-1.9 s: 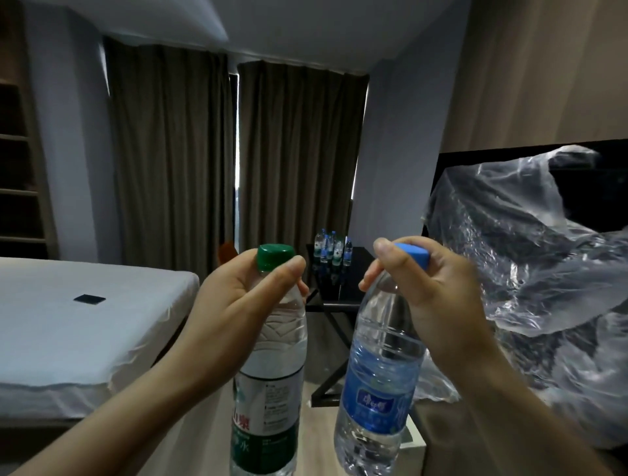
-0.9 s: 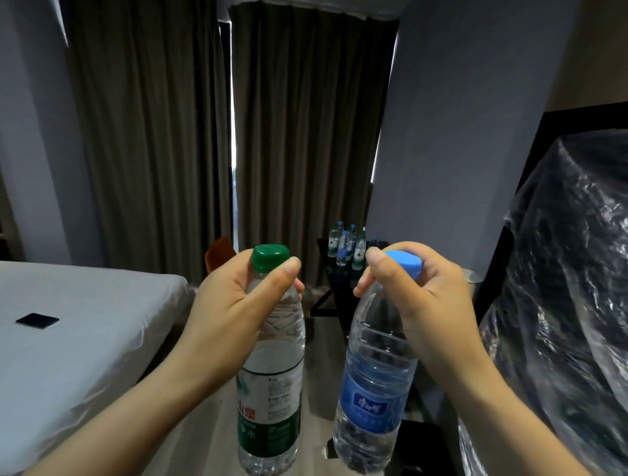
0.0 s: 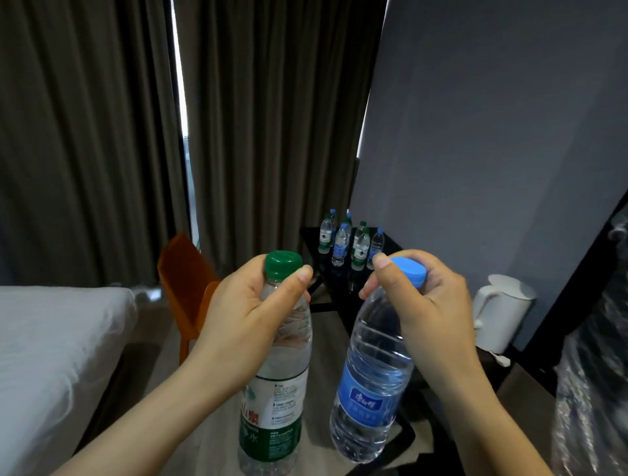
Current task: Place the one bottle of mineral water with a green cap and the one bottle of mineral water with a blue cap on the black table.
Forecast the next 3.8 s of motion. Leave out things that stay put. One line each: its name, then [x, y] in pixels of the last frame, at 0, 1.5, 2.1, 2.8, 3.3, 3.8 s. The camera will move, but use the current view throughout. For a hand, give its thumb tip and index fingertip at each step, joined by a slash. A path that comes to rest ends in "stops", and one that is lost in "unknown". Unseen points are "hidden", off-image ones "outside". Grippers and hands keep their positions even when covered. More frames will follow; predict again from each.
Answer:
green-capped water bottle: [276, 367] [297, 202] [334, 214] [339, 232] stops
blue-capped water bottle: [377, 365] [321, 210] [353, 214] [354, 221] [355, 225] [355, 236]
left hand: [303, 267]/[305, 284] [309, 197]/[312, 205] [343, 217]/[343, 219] [344, 237]/[346, 236] stops
right hand: [379, 254]/[372, 286] [334, 198]/[334, 207] [360, 208]/[360, 215] [361, 222]/[362, 225] [361, 226]/[363, 229] [361, 235]/[362, 237]

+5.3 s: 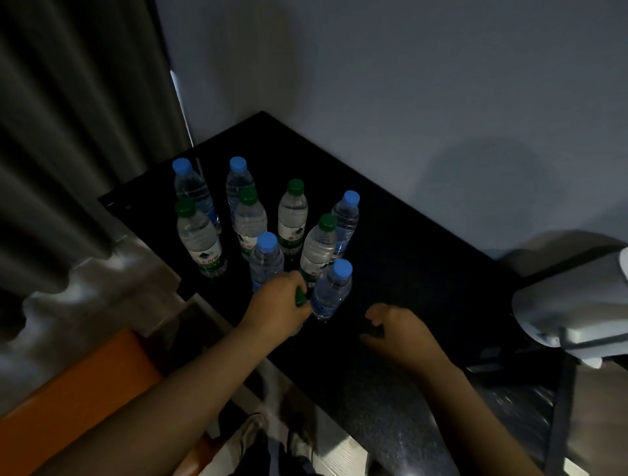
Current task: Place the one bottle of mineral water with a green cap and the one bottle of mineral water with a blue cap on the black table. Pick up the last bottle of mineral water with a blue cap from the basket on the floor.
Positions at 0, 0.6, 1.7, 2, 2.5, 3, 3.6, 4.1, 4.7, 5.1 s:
left hand: [310, 299]/[303, 289] [359, 350]/[362, 325] outside outside unknown
right hand: [359, 334]/[361, 313] [386, 377]/[389, 362] outside unknown

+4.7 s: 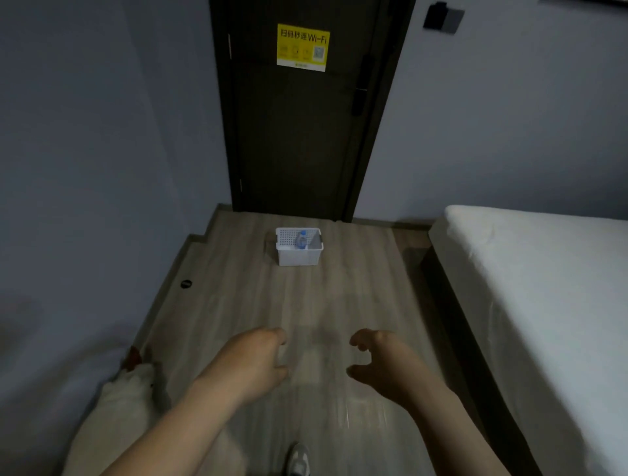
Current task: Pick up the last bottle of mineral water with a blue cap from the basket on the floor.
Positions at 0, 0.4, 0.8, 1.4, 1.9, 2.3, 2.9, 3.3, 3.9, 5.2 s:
blue-capped water bottle: [300, 240] [300, 240] [300, 240] [300, 240] [300, 240] [300, 240] [300, 240] [300, 240] [300, 240] [305, 188]
left hand: [293, 361]/[288, 343] [308, 262]/[303, 253] [304, 206]/[298, 201] [295, 164]/[294, 162] [307, 147]/[305, 148] [305, 151]/[302, 152] [292, 184]/[289, 184] [286, 212]/[283, 212] [287, 231]/[285, 230] [288, 182]/[286, 183]
right hand: [346, 368]/[346, 339] [350, 268]/[349, 252] [335, 213]/[336, 205] [322, 172]/[323, 168] [330, 152]/[329, 150] [326, 155]/[325, 154] [312, 186]/[313, 185] [305, 213]/[307, 211] [301, 231]/[303, 229] [305, 180]/[307, 177]

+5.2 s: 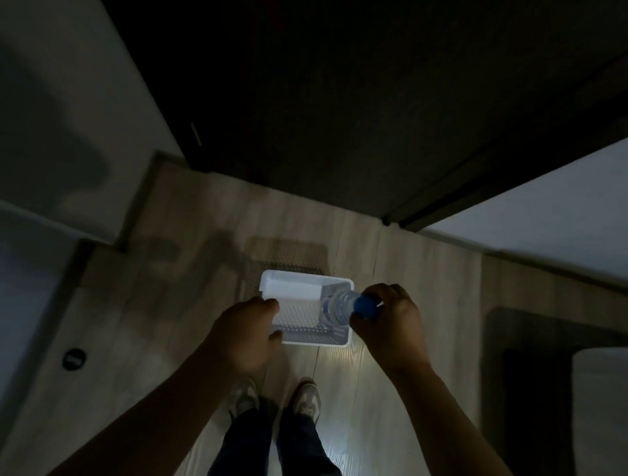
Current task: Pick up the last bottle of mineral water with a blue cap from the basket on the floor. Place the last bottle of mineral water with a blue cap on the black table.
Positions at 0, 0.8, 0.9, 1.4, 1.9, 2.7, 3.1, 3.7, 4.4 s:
blue-capped water bottle: [343, 305] [391, 89] hidden hidden hidden hidden hidden hidden hidden

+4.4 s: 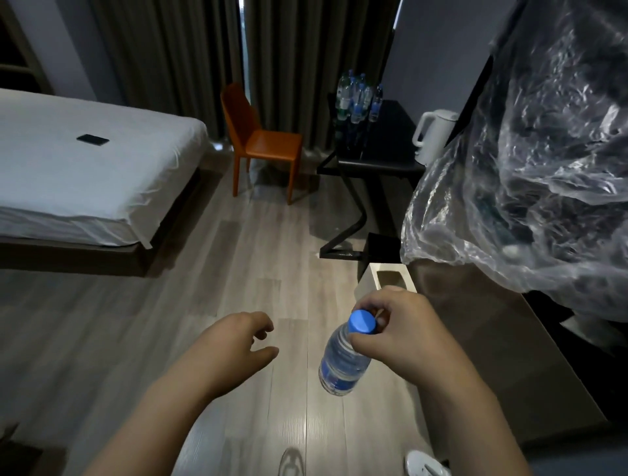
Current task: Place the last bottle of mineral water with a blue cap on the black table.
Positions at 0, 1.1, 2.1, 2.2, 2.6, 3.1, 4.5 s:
blue-capped water bottle: [345, 356] [307, 185] [311, 134] [312, 133] [311, 117] [317, 115] [344, 113]
left hand: [281, 345]/[278, 323] [267, 153]/[267, 151] [288, 106]/[287, 106] [288, 105]/[288, 105] [287, 89]/[288, 89] [297, 85]/[298, 86] [327, 83]/[330, 85]
right hand: [353, 336]/[350, 321] [301, 144]/[302, 140] [308, 98]/[310, 95] [308, 96]/[310, 93] [306, 85]/[307, 80] [314, 82]/[315, 78] [342, 82]/[344, 79]

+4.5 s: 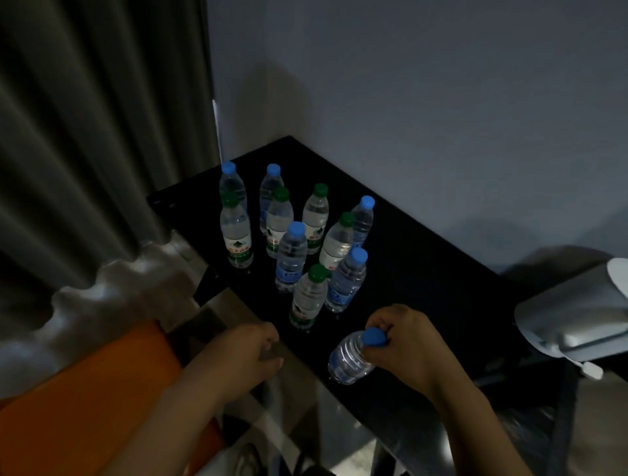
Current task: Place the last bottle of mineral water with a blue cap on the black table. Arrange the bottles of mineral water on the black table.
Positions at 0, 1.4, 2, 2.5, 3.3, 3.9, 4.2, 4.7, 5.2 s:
blue-capped water bottle: [353, 357] [355, 334] [359, 327] [359, 327] [359, 327] [359, 327] [359, 327] [359, 327] hidden
green-capped water bottle: [235, 231] [235, 231] [235, 231] [235, 231] [235, 231] [243, 232] [245, 231] [249, 189] [257, 121]
green-capped water bottle: [279, 222] [279, 222] [279, 222] [279, 222] [279, 222] [273, 213] [273, 211] [285, 172] [295, 95]
left hand: [282, 357]/[279, 336] [286, 323]/[284, 307] [268, 259]/[269, 241] [249, 211]/[248, 198] [236, 202]/[243, 191] [238, 209]/[238, 199] [238, 211]/[239, 199] [245, 160]/[250, 149] [256, 75]/[262, 65]
right hand: [366, 351]/[365, 335] [358, 310]/[353, 287] [336, 243]/[333, 231] [312, 197]/[309, 185] [272, 189]/[279, 183] [275, 199]/[282, 191] [276, 196]/[282, 189] [287, 150]/[292, 144] [300, 61]/[307, 57]

